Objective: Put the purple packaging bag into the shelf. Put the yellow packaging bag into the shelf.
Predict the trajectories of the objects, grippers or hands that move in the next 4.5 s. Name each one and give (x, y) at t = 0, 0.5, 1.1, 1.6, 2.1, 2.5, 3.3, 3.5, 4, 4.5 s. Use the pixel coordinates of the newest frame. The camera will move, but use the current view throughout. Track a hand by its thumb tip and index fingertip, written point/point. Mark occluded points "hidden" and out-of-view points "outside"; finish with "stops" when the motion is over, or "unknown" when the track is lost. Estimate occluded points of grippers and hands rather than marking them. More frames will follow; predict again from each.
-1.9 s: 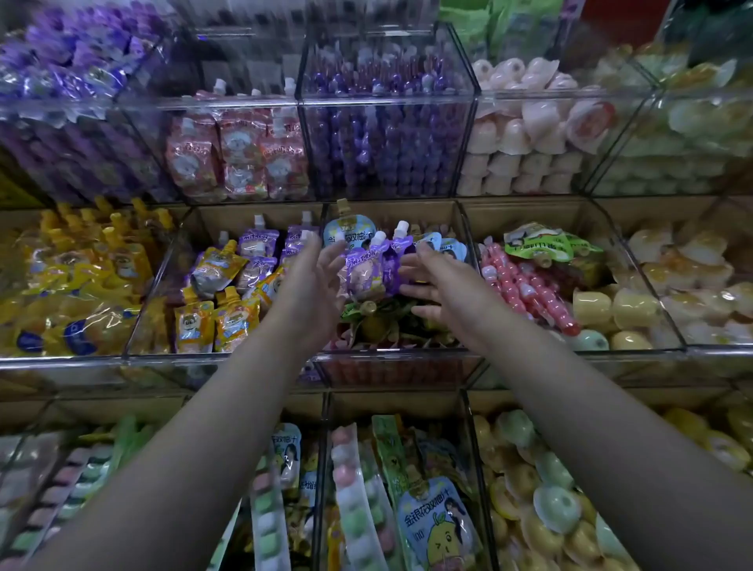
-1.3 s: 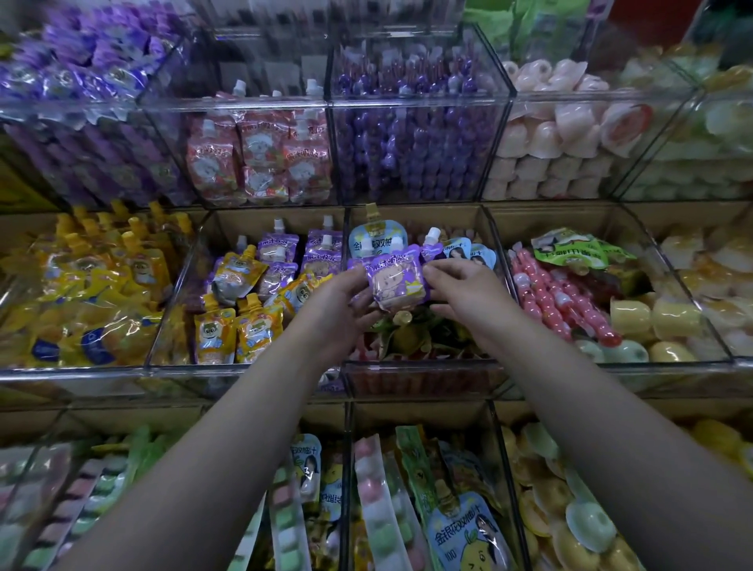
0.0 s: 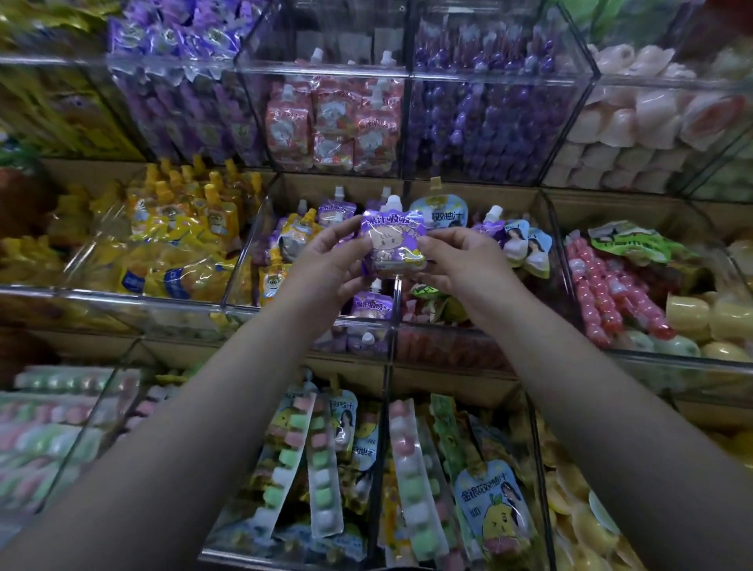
purple spouted jelly pouch: (393, 241) (347, 212) (344, 205) (348, 215) (343, 210) stops
orange-yellow spouted cartoon pouch: (316, 290) (316, 290) (316, 290) (316, 290) (316, 290) (316, 290) (316, 290) (316, 288) (317, 265) (272, 253)
left hand: (372, 240)/(367, 219) (326, 206)/(324, 201) (325, 201)/(330, 197) (322, 206)/(330, 198) (319, 197)/(328, 190) (301, 202)/(314, 194) (299, 247)/(314, 242) (293, 248)/(310, 240) (289, 253)/(294, 236) (249, 243)/(255, 227)
right hand: (417, 236)/(419, 236) (364, 209)/(366, 207) (358, 204)/(356, 197) (363, 214)/(369, 205) (355, 197)/(366, 192) (340, 210)/(348, 204) (331, 270)/(349, 258) (330, 275)/(346, 260) (332, 256)/(349, 239) (284, 244)/(289, 228)

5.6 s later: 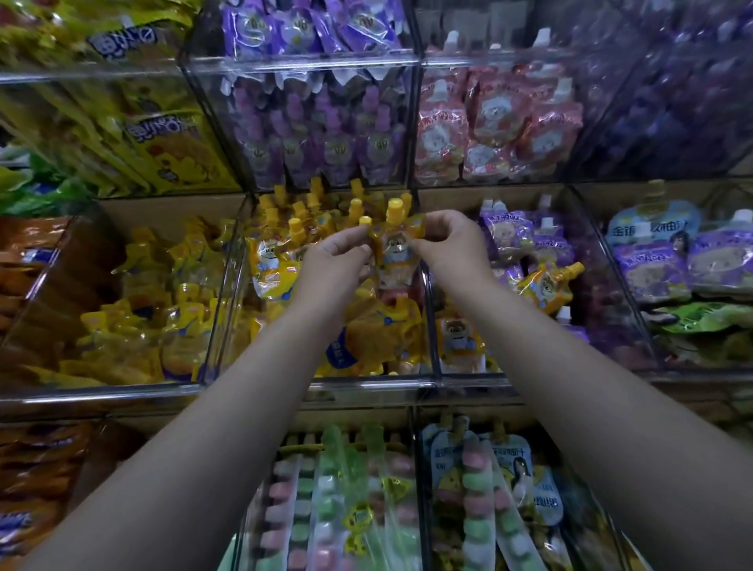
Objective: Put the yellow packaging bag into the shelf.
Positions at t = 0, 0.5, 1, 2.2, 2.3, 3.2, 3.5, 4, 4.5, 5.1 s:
yellow pouch with blue label: (362, 341) (362, 341) (362, 341) (362, 341) (362, 341) (354, 347) (348, 322) (334, 317) (334, 335) (196, 329)
left hand: (364, 245)/(367, 223) (373, 254)/(379, 235) (364, 251)/(371, 233) (354, 273)/(367, 265) (350, 273)/(363, 267) (359, 337)/(363, 331) (346, 318)/(341, 306) (315, 295)/(322, 286) (306, 307)/(309, 296) (185, 297)/(182, 293)
right hand: (409, 233)/(412, 219) (422, 229)/(403, 227) (418, 232)/(407, 225) (402, 266)/(391, 272) (399, 268)/(389, 273) (355, 300)/(342, 303) (379, 275)/(386, 252) (361, 292)/(357, 301) (363, 296)/(356, 306) (235, 287)/(230, 300)

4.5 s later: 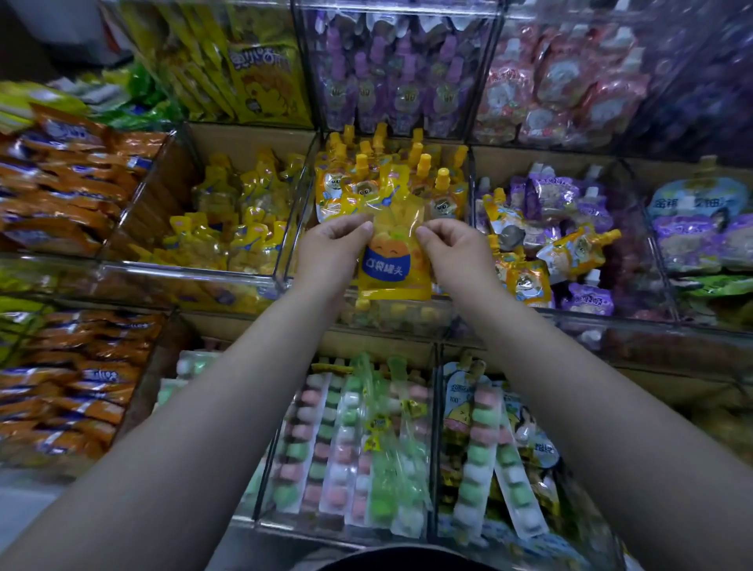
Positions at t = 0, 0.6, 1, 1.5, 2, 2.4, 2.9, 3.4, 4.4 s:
yellow pouch with blue label: (392, 245) (277, 221) (215, 207) (233, 216) (238, 228) (253, 254) (257, 256) (263, 260) (263, 260)
left hand: (370, 221)/(373, 213) (273, 197)/(272, 192) (207, 185)/(208, 173) (234, 204)/(235, 195) (248, 224)/(250, 220) (260, 248)/(268, 236) (259, 256)/(259, 265) (257, 264)/(259, 267) (333, 193)/(349, 188)
right hand: (418, 220)/(412, 227) (313, 195)/(309, 205) (256, 191)/(260, 188) (270, 205)/(284, 178) (269, 203)/(277, 183) (267, 202)/(272, 187) (265, 202)/(268, 190) (263, 199)/(264, 188) (376, 202)/(382, 198)

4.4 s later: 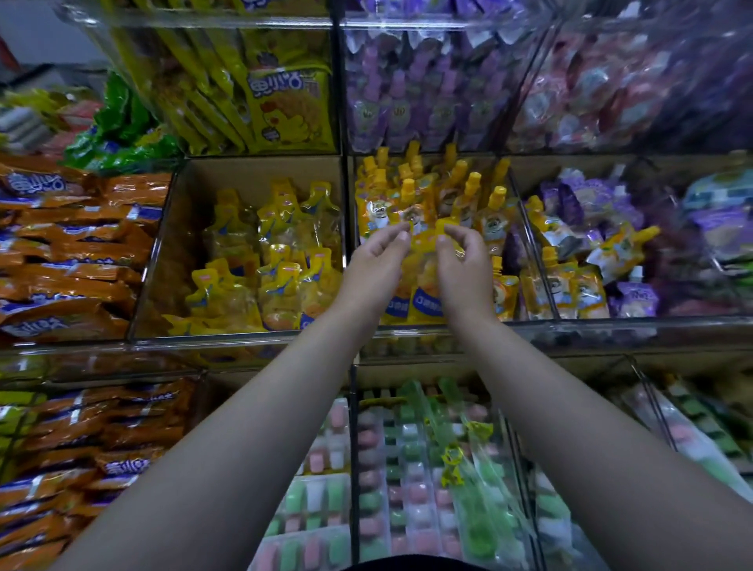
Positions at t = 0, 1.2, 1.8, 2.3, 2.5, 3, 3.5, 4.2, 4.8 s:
yellow pouch with blue label: (431, 280) (365, 241) (305, 261) (312, 287) (315, 299) stops
yellow pouch with blue label: (400, 292) (400, 292) (400, 292) (400, 292) (400, 292) (400, 292) (400, 292) (405, 279) (400, 264)
left hand: (403, 229)/(412, 219) (347, 205)/(352, 185) (283, 229)/(286, 213) (291, 263)/(296, 248) (300, 278)/(309, 261) (288, 237)/(301, 229) (346, 212)/(368, 204) (400, 255)/(389, 226) (384, 251)/(380, 232)
right hand: (442, 231)/(442, 224) (393, 200)/(398, 185) (321, 220)/(328, 202) (319, 241)/(317, 220) (315, 240)/(315, 226) (331, 219)/(327, 214) (394, 217)/(387, 212) (410, 248)/(417, 238) (410, 236)/(426, 222)

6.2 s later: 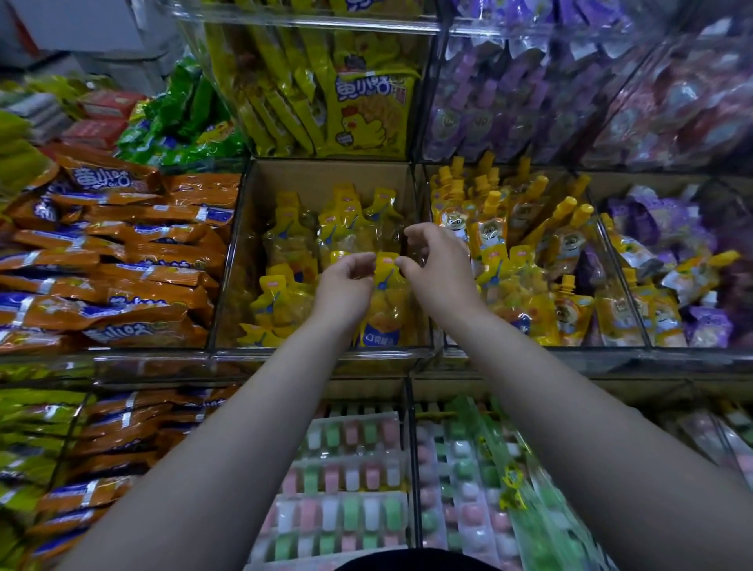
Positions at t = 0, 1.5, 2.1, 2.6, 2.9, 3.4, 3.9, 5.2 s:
yellow pouch with blue label: (508, 294) (519, 304) (518, 280) (445, 268) (374, 254) (334, 266) (334, 270) (345, 299)
left hand: (370, 277)/(375, 250) (503, 247)/(493, 245) (486, 259)/(485, 238) (419, 238)/(428, 220) (353, 222)/(361, 205) (312, 241)/(320, 224) (313, 250)/(320, 228) (331, 234)/(343, 221)
right hand: (394, 252)/(404, 227) (521, 269)/(524, 258) (544, 252)/(531, 246) (473, 233)/(464, 229) (407, 226)/(403, 223) (360, 239)/(360, 225) (360, 234)/(353, 226) (370, 244)/(361, 238)

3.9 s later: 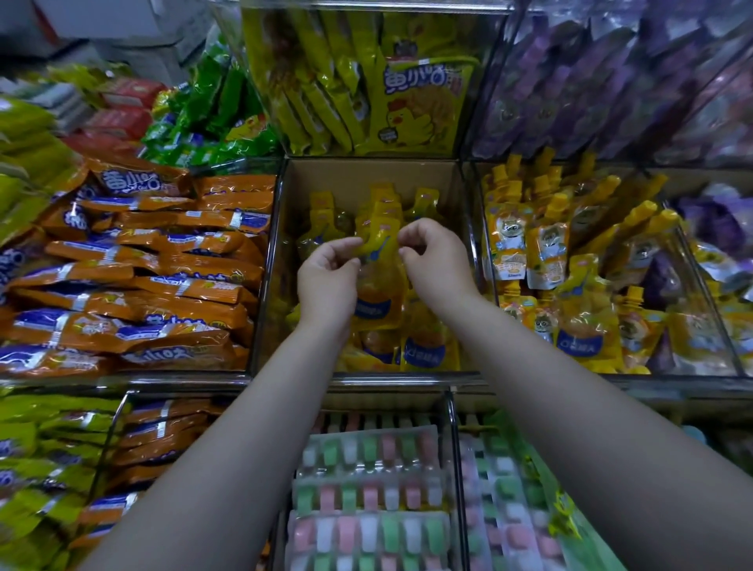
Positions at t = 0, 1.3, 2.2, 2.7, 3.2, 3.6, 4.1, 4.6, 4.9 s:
yellow pouch with blue label: (376, 283) (391, 316) (355, 316) (371, 306) (370, 333) (369, 325) (370, 324) (372, 335) (358, 341)
left hand: (353, 259)/(362, 236) (377, 246)/(388, 230) (319, 239)/(338, 223) (348, 265)/(339, 233) (362, 286)/(371, 265) (365, 275)/(371, 253) (370, 286)/(367, 278) (362, 253)/(367, 235) (336, 242)/(358, 228)
right hand: (403, 242)/(396, 232) (419, 257)/(408, 249) (357, 284)/(354, 292) (391, 271)/(385, 258) (387, 293)/(374, 283) (391, 276)/(374, 272) (395, 273)/(377, 272) (375, 260)/(371, 254) (336, 325)/(340, 321)

